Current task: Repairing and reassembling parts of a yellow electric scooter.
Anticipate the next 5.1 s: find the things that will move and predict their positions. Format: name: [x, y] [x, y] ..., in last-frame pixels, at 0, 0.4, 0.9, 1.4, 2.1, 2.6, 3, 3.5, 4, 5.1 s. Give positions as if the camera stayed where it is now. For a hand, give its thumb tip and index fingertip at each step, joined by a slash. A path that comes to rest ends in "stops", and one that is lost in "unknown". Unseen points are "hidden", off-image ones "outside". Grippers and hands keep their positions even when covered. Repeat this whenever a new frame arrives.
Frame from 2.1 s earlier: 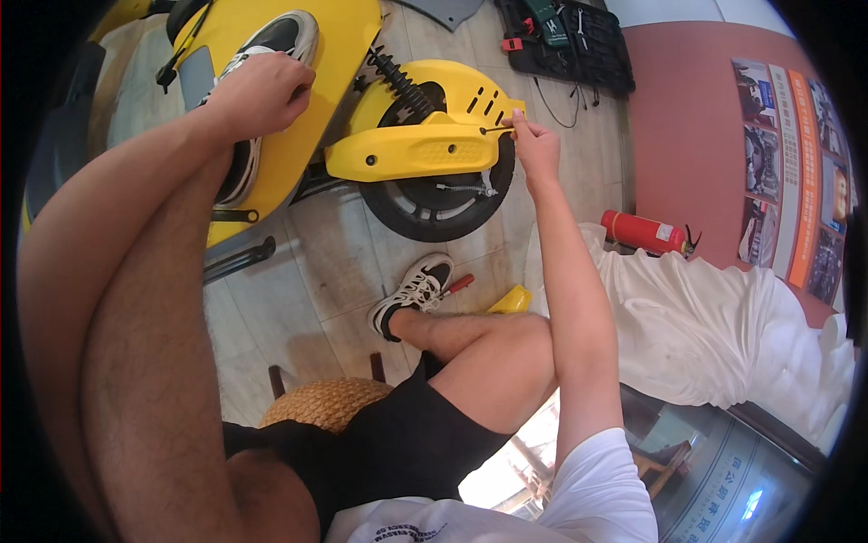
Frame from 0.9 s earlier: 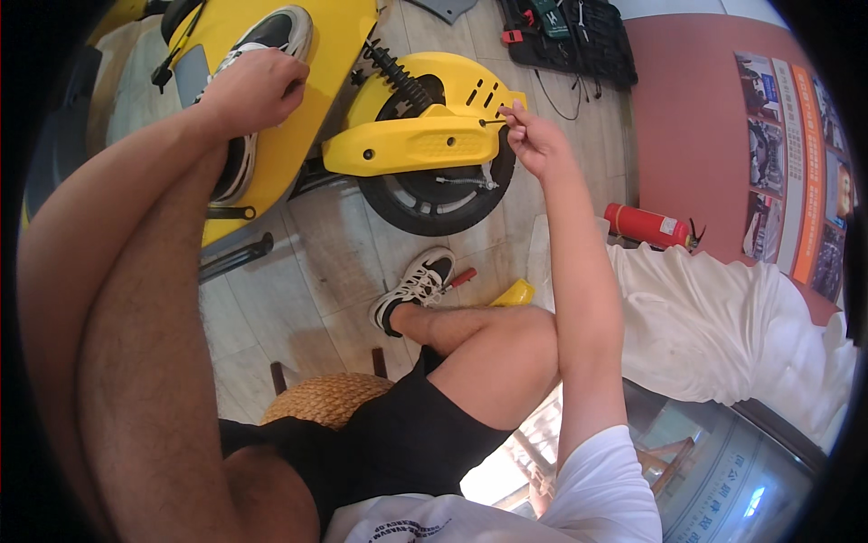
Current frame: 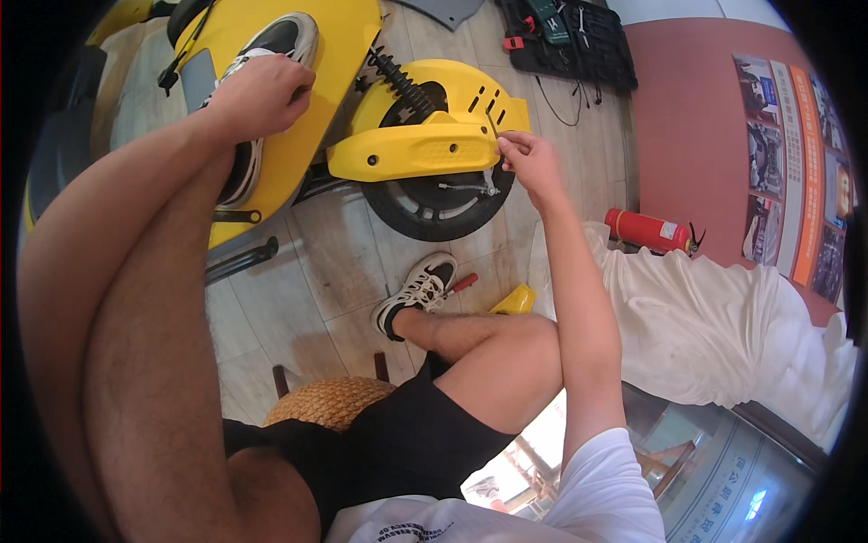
black L-shaped hex key: [494, 130] [505, 109] [470, 120] [501, 114] [486, 110] [493, 108] [492, 109] [500, 125] [498, 138] [497, 130]
left hand: [300, 91]/[291, 93] [301, 91]/[291, 93] [331, 128]/[337, 114] [309, 123]/[312, 117] [311, 120]/[314, 117] [313, 120]/[317, 115] [311, 118]/[316, 116] [316, 114]/[319, 110] [319, 111]/[322, 109] [320, 107]/[321, 109]
right hand: [500, 138]/[496, 139] [512, 127]/[500, 126] [486, 127]/[487, 131] [501, 133]/[500, 131] [493, 126]/[499, 119] [492, 125]/[499, 119] [490, 126]/[493, 95] [498, 130]/[503, 121] [497, 141]/[502, 138] [499, 132]/[501, 132]

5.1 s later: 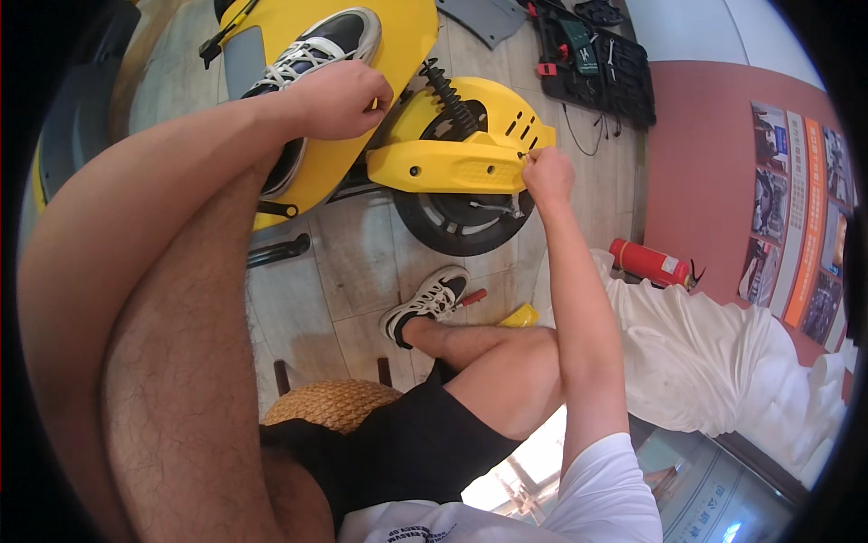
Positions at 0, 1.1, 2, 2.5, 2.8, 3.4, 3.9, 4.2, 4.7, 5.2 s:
black L-shaped hex key: [528, 155] [530, 154] [508, 132] [543, 145] [550, 157] [547, 155] [537, 155] [535, 156] stops
right hand: [529, 157]/[530, 157] [528, 159]/[529, 156] [526, 138]/[525, 138] [550, 150]/[554, 148] [560, 160]/[566, 153] [559, 155]/[560, 153] [549, 156]/[549, 150] [545, 156]/[546, 150] [534, 156]/[538, 159] [530, 157]/[531, 160]

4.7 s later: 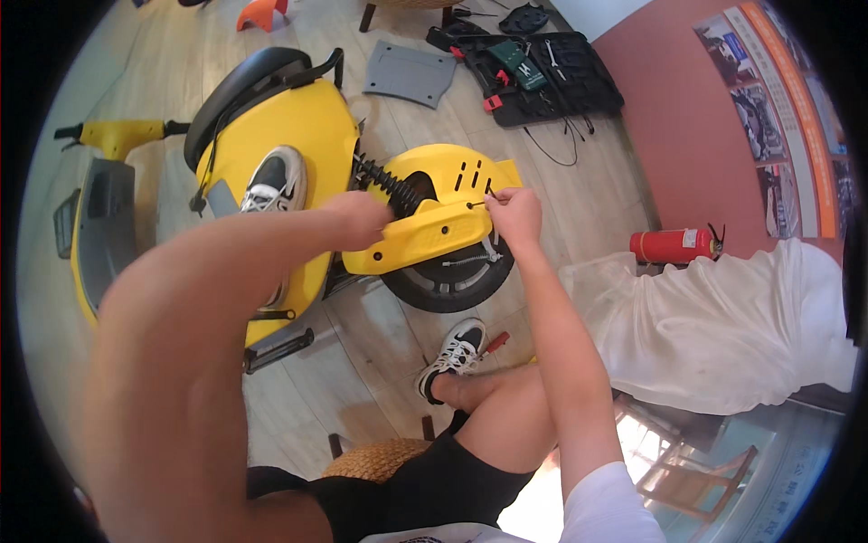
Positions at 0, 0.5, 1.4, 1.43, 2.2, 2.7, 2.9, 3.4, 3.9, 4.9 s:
left hand: [379, 238]/[376, 229] [466, 212]/[460, 208] [473, 212]/[469, 208] [473, 212]/[469, 208] [474, 212]/[471, 209] [474, 211]/[472, 207] [474, 211]/[471, 207] [475, 211]/[472, 208] [474, 210]/[471, 208] [472, 210]/[465, 208]

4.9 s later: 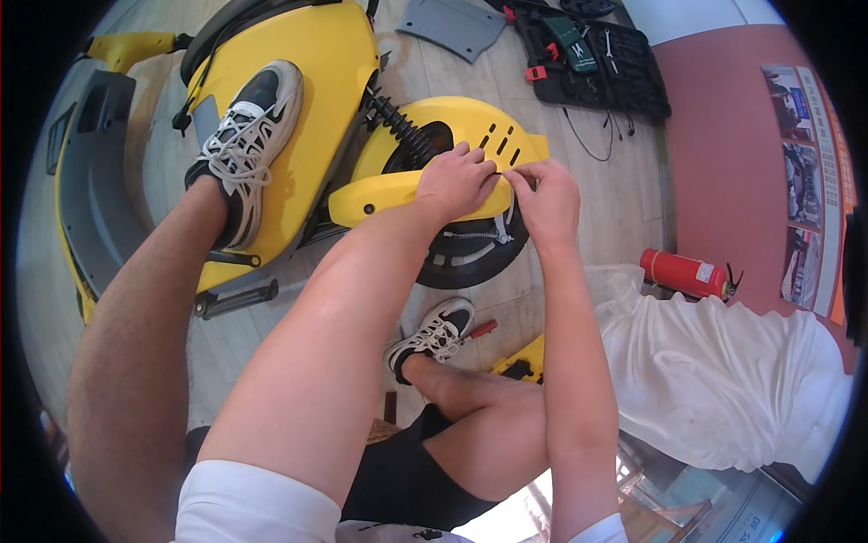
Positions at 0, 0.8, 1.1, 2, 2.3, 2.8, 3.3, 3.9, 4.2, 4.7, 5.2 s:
right hand: [517, 172]/[524, 167] [514, 163]/[520, 170] [527, 170]/[530, 172] [503, 180]/[507, 179] [518, 162]/[518, 178] [518, 182]/[527, 180] [503, 178]/[514, 184] [520, 161]/[517, 166] [518, 173]/[528, 164] [516, 175]/[517, 172] [512, 162]/[517, 162]

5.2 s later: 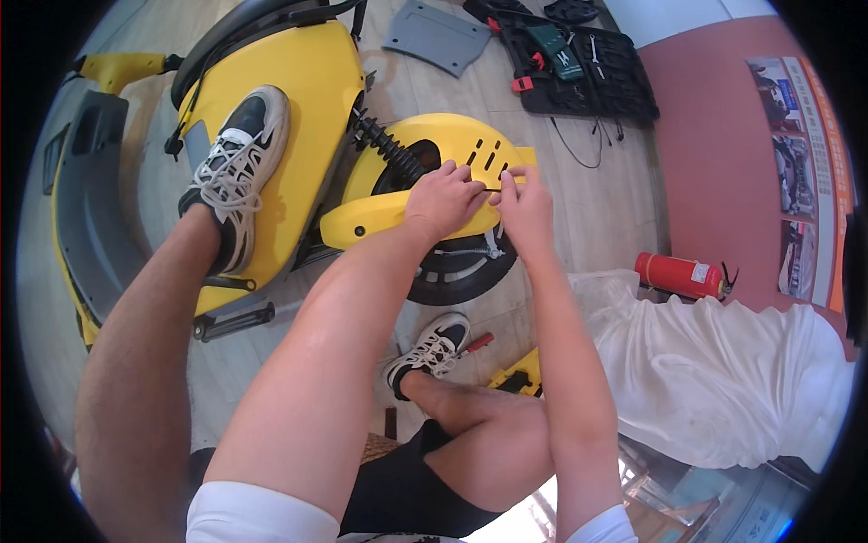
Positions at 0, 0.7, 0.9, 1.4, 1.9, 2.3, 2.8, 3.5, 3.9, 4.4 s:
right hand: [499, 176]/[504, 175] [501, 187]/[498, 200] [502, 187]/[508, 191] [509, 178]/[505, 181] [508, 191]/[509, 186] [504, 194]/[504, 187] [507, 179]/[502, 186] [503, 185]/[506, 188] [496, 185]/[498, 192] [506, 171]/[512, 170]

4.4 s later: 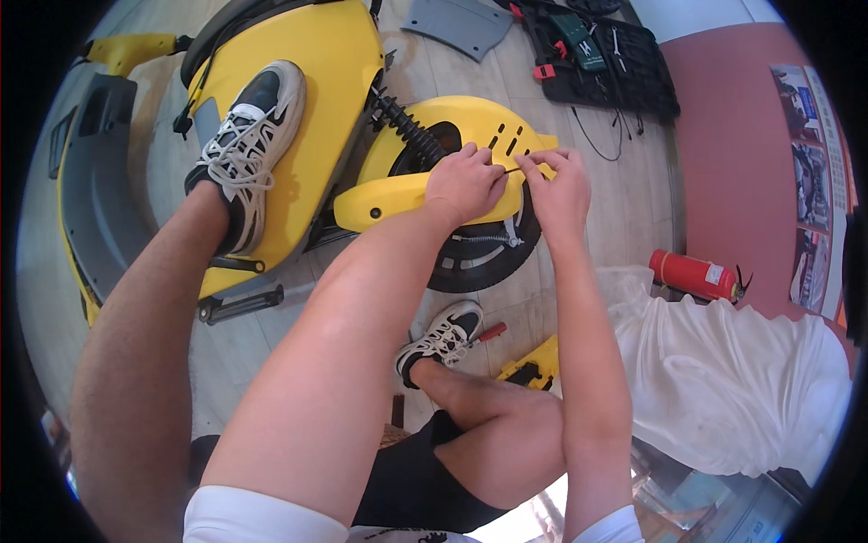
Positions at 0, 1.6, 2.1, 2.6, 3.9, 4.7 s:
right hand: [532, 158]/[537, 158] [534, 173]/[538, 170] [525, 168]/[518, 181] [518, 181]/[523, 161] [535, 175]/[538, 166] [525, 170]/[522, 171]

